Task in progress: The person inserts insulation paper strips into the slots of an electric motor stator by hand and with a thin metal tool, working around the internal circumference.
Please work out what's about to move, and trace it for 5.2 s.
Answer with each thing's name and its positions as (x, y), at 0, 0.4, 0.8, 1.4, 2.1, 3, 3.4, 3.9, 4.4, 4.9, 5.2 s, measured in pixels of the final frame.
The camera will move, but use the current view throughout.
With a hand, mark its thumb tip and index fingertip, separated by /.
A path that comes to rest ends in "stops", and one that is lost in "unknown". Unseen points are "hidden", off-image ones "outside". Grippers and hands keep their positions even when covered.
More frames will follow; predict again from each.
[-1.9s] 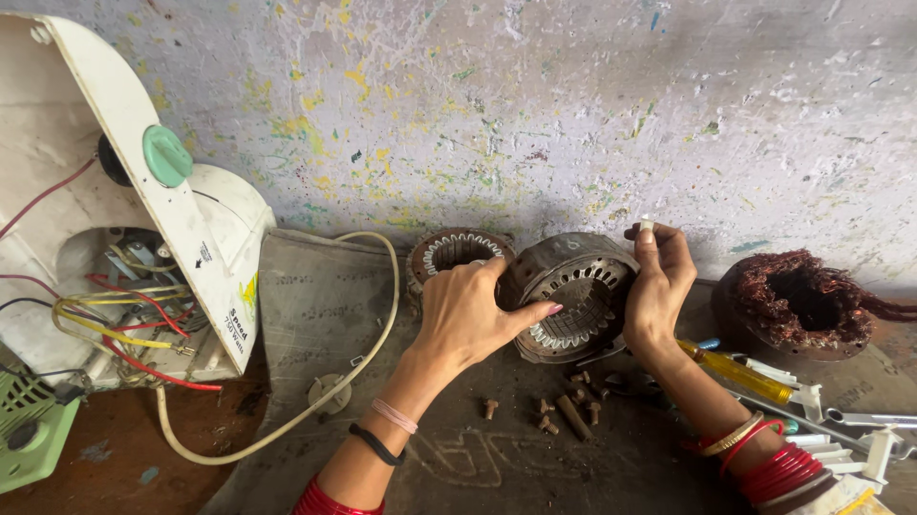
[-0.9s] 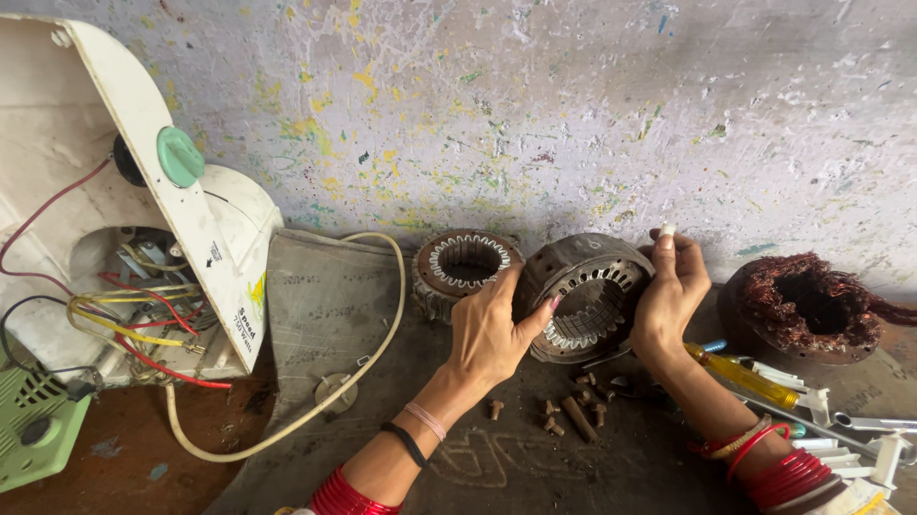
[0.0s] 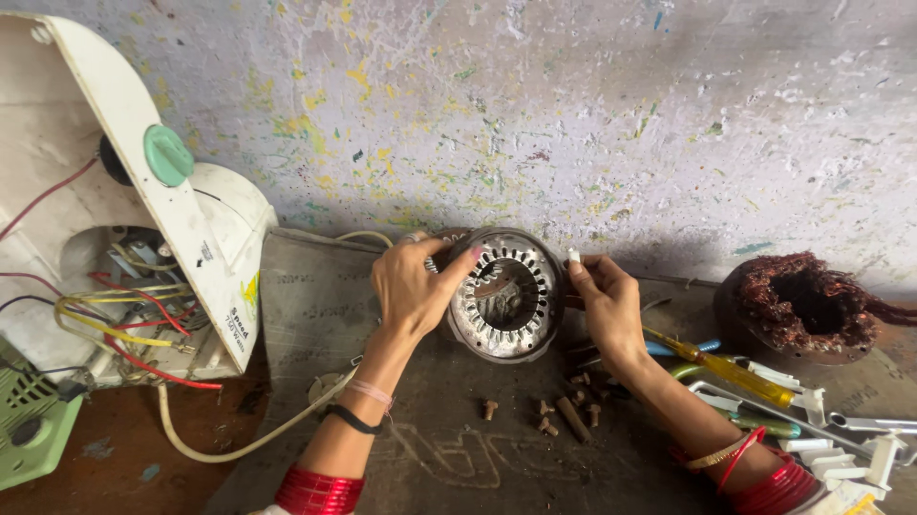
folded white insulation paper strip: (575, 256) (582, 250) (549, 276) (546, 290) hidden hidden (540, 293) (550, 287) stops
left hand: (479, 253)/(457, 253) (466, 245)/(445, 253) (466, 240)/(449, 231) (467, 236)/(461, 237) (467, 238)/(463, 238) (474, 247)/(461, 234) (497, 259)/(462, 223) (482, 245)/(467, 222) (483, 244)/(466, 222) (481, 244)/(452, 222) (472, 237)/(464, 225)
right hand: (574, 264)/(566, 266) (576, 263)/(588, 241) (552, 284)/(549, 267) (557, 295)/(548, 281) (565, 299)/(549, 281) (566, 305)/(545, 284) (534, 308)/(533, 271) (568, 284)/(563, 281) (560, 283)/(563, 277) (567, 268)/(565, 261) (556, 293)/(544, 275)

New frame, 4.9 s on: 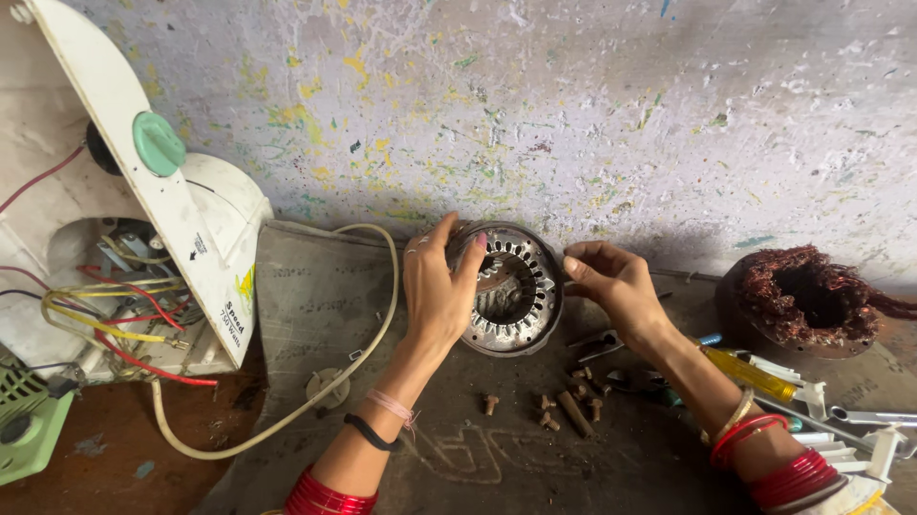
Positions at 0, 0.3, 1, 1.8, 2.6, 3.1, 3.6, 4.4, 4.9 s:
left hand: (482, 239)/(452, 217) (473, 232)/(464, 219) (473, 236)/(471, 219) (482, 239)/(481, 222) (480, 238)/(479, 220) (481, 240)/(469, 222) (471, 232)/(472, 233) (465, 228)/(467, 227) (465, 228)/(465, 225)
right hand: (569, 263)/(566, 256) (558, 288)/(545, 270) (561, 294)/(559, 270) (561, 298)/(558, 268) (561, 300)/(557, 269) (555, 293)/(550, 274) (551, 289)/(547, 274) (547, 299)/(546, 281) (550, 292)/(557, 286)

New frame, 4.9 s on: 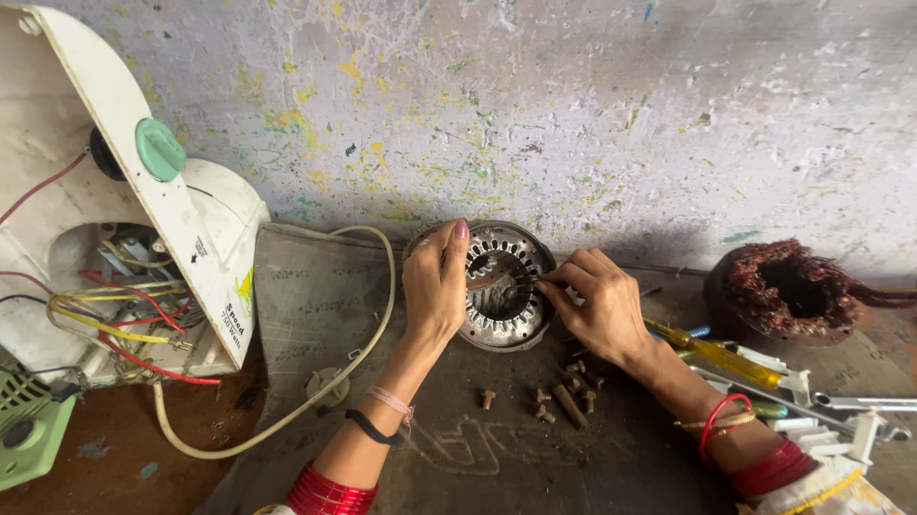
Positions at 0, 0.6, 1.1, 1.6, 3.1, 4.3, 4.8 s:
folded white insulation paper strip: hidden hidden hidden (838, 452) (541, 263) (537, 277) (543, 277)
left hand: (462, 227)/(461, 224) (456, 228)/(461, 231) (461, 229)/(459, 224) (461, 228)/(460, 224) (537, 271)/(533, 242) (524, 259)/(519, 272) (530, 259)/(544, 281)
right hand: (544, 287)/(551, 281) (692, 346)/(684, 331) (819, 416)/(784, 407) (846, 464)/(842, 441) (546, 269)/(548, 256) (541, 283)/(534, 276) (563, 262)/(546, 288)

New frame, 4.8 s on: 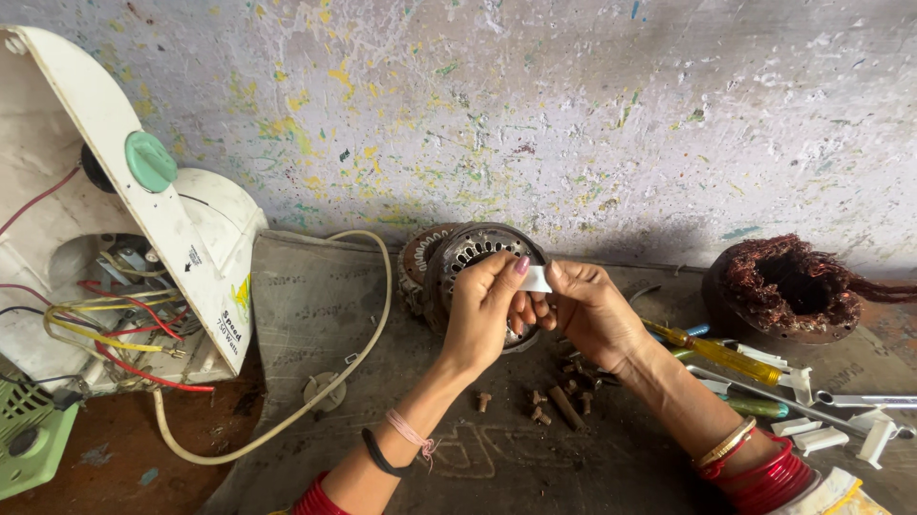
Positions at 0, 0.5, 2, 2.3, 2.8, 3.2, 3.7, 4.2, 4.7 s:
folded white insulation paper strip: (534, 280) (547, 270) (533, 273) (536, 264) (530, 274) (521, 266) (529, 265) (538, 272) (538, 270)
left hand: (520, 262)/(535, 285) (530, 267)/(540, 284) (516, 258)/(520, 288) (524, 266)/(533, 248) (523, 277)/(533, 264) (504, 258)/(510, 252) (512, 264)/(515, 256) (518, 271)/(526, 269) (530, 271)/(528, 251)
right hand: (554, 265)/(538, 292) (567, 249)/(558, 272) (531, 289)/(532, 263) (543, 273)/(540, 261) (535, 280)/(533, 265) (552, 263)/(539, 260) (541, 271)/(537, 266) (531, 279)/(516, 272) (542, 278)/(533, 261)

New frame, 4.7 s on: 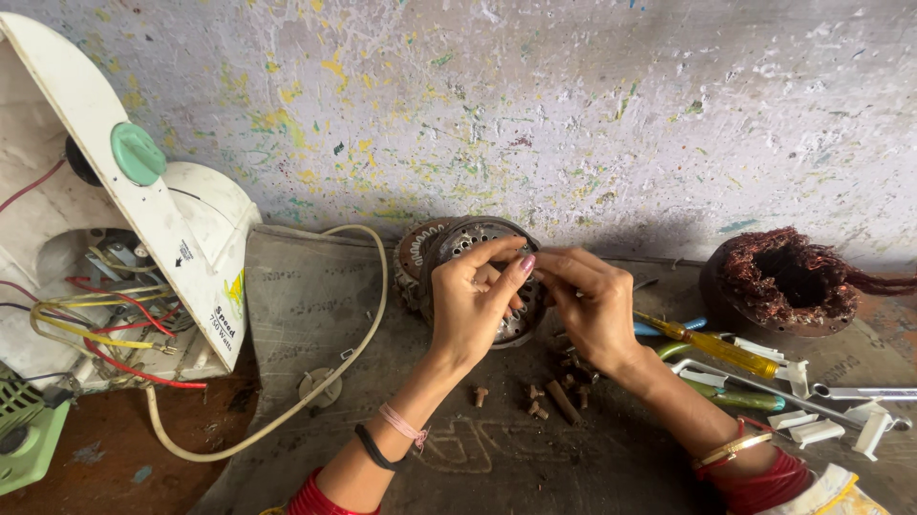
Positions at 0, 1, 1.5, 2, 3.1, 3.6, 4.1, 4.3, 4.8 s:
folded white insulation paper strip: (536, 264) (537, 260) (535, 263) (534, 263) (536, 287) (530, 286) hidden hidden hidden
left hand: (527, 264)/(525, 245) (528, 270)/(529, 248) (517, 262)/(520, 256) (516, 259)/(518, 252) (441, 227)/(429, 210) (450, 230)/(448, 226) stops
right hand: (540, 272)/(530, 255) (539, 270)/(538, 246) (532, 276)/(537, 243) (537, 270)/(537, 253) (553, 287)/(546, 278) (555, 291)/(543, 281) (563, 296)/(533, 283) (562, 297)/(537, 280) (558, 296)/(541, 285)

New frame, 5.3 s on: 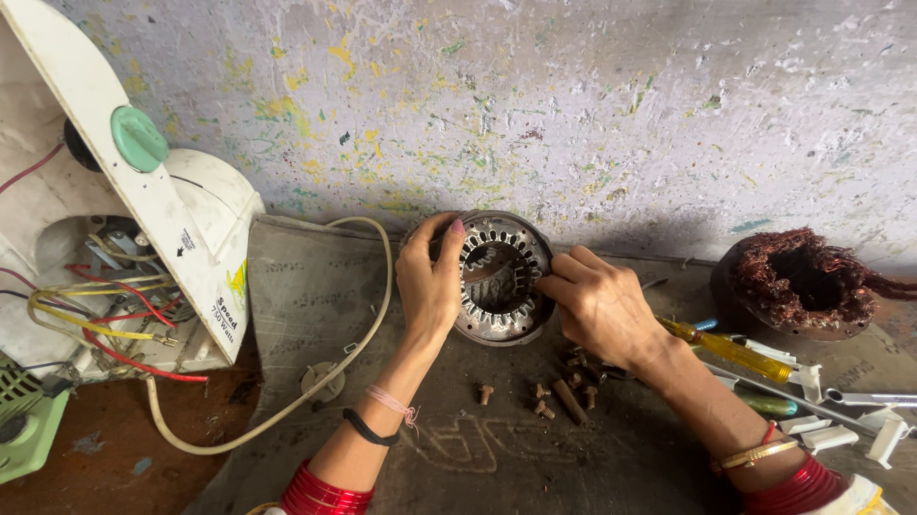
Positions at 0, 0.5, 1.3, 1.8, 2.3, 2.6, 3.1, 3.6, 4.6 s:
right hand: (569, 300)/(542, 284) (572, 302)/(552, 288) (561, 289)/(554, 280) (554, 289)/(550, 281) (563, 281)/(575, 292) (555, 290)/(571, 290) (548, 293)/(557, 281) (548, 294)/(550, 278) (538, 296)/(544, 274)

